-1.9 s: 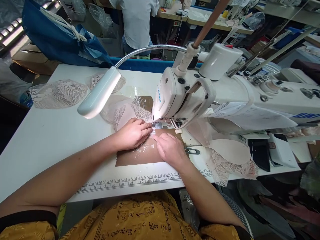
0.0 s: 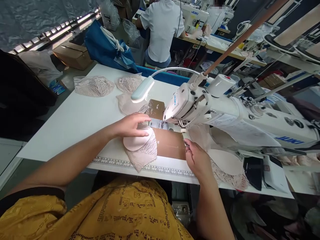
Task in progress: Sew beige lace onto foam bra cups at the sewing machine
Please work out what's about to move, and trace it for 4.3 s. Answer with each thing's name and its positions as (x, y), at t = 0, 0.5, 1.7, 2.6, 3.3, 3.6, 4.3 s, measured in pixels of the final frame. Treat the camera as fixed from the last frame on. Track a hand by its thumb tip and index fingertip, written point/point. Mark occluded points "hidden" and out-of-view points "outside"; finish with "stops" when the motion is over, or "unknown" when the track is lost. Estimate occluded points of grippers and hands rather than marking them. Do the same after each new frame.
foam bra cup with beige lace: (140, 148) (138, 153) (136, 155) (143, 155) (145, 152) (147, 154) (142, 158)
black thread snips: (186, 145) (164, 142) (151, 137) (157, 155) (164, 143) (169, 142) (169, 149)
left hand: (148, 135)/(153, 123) (149, 137)/(144, 136) (148, 140)/(146, 139) (140, 137)/(142, 143) (141, 127)/(142, 125) (138, 142)/(140, 140) (144, 138)/(142, 138)
right hand: (189, 150)/(183, 139) (163, 141)/(157, 135) (150, 140)/(149, 137) (155, 147)/(152, 150) (158, 143)/(159, 144) (160, 145)/(164, 145) (162, 150)/(161, 146)

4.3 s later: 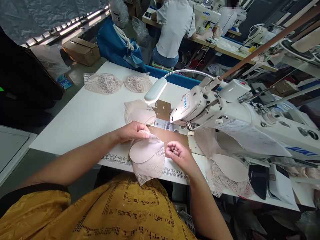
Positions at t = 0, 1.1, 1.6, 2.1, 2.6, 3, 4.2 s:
foam bra cup with beige lace: (147, 157) (163, 166) (161, 168) (162, 166) (162, 167) (161, 168) hidden
foam bra cup with beige lace: (139, 113) (136, 135) (131, 146) (131, 145) (135, 148) (138, 150) (138, 146)
black thread snips: (174, 151) (180, 152) (157, 134) (159, 133) (157, 133) (158, 134) hidden
left hand: (151, 138)/(149, 137) (150, 124)/(147, 126) (148, 136)/(157, 128) (152, 135)/(151, 136) (155, 135)/(152, 137) stops
right hand: (167, 151)/(167, 147) (173, 150)/(170, 150) (152, 135)/(154, 140) (160, 134)/(156, 131) (155, 135)/(154, 133) (152, 137)/(154, 133) unknown

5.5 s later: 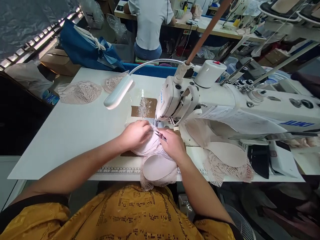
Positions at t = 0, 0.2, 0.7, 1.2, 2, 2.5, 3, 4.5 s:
foam bra cup with beige lace: (159, 170) (159, 170) (159, 170) (159, 170) (159, 170) (158, 168) (131, 167) (132, 167)
foam bra cup with beige lace: (143, 139) (144, 136) (143, 129) (142, 127) (141, 124) (139, 123) (90, 131) (90, 131)
black thread snips: (161, 136) (159, 136) (159, 136) (158, 137) (158, 136) (177, 153) (149, 154) (175, 156)
foam bra cup with loose lace: (227, 154) (227, 154) (227, 154) (227, 154) (227, 154) (227, 154) (227, 154) (199, 144)
beige lace piece: (227, 171) (227, 171) (227, 171) (227, 171) (227, 171) (227, 171) (227, 171) (195, 163)
left hand: (150, 134)/(150, 129) (153, 140)/(153, 131) (148, 135)/(155, 124) (146, 133)/(155, 128) (148, 132)/(156, 126) (145, 130)/(153, 124) (127, 139)/(129, 132) (125, 160)/(126, 165)
right hand: (161, 138)/(156, 133) (160, 138)/(155, 131) (160, 139)/(156, 131) (159, 139)/(156, 131) (160, 138)/(155, 131) (170, 155)/(172, 153) (145, 154)/(146, 157) (180, 134)/(182, 124)

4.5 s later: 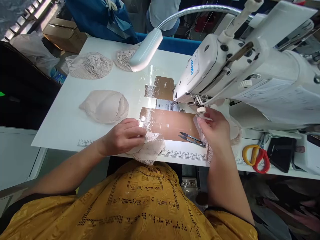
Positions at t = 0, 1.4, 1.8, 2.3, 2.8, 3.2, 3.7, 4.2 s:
red and yellow scissors: (257, 155) (282, 194) (175, 143) (174, 141) (174, 141) (173, 140) stops
beige lace piece: (213, 148) (221, 145) stops
left hand: (142, 138)/(142, 143) (153, 128)/(156, 129) (152, 130)/(155, 131) (152, 130)/(154, 132) (151, 131)/(153, 133) stops
right hand: (199, 117)/(202, 107) (269, 198)/(264, 165) (169, 147)/(167, 133) (168, 145)/(166, 132) (169, 144)/(168, 133) (167, 143)/(166, 132) (165, 144)/(164, 132) (165, 142)/(164, 132)

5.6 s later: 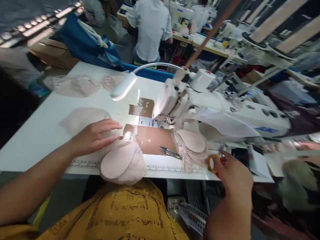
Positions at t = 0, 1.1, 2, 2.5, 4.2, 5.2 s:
foam bra cup with beige lace: (123, 162) (89, 65) (119, 83) stops
foam bra cup with beige lace: (86, 121) (47, 55) (75, 87) stops
black thread snips: (171, 153) hidden (165, 150) hidden hidden hidden
foam bra cup with loose lace: (191, 141) (191, 141) (191, 141) (189, 143) (173, 180) (94, 166)
beige lace piece: (193, 159) (193, 159) (193, 159) (193, 159) (190, 168) (196, 163)
left hand: (117, 136)/(122, 129) (37, 56)/(41, 58) (119, 123)/(120, 110) (169, 146)/(170, 147) (177, 167)/(181, 153) (102, 154)/(109, 133)

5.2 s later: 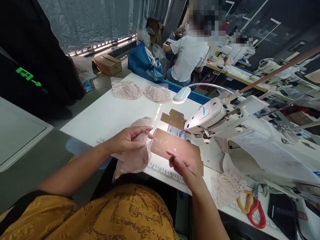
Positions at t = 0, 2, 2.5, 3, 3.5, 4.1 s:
foam bra cup with loose lace: (133, 152) (177, 166) (163, 174) (161, 190) (167, 173) (168, 174)
left hand: (145, 143)/(153, 128) (148, 166)/(161, 141) (145, 170)/(145, 178) (164, 178)/(172, 165) (166, 156)/(157, 165) (165, 173)/(171, 157)
right hand: (176, 157)/(166, 153) (167, 183)/(164, 182) (178, 175)/(182, 178) (164, 188)/(166, 183) (185, 174)/(166, 179) (171, 176)/(174, 185)

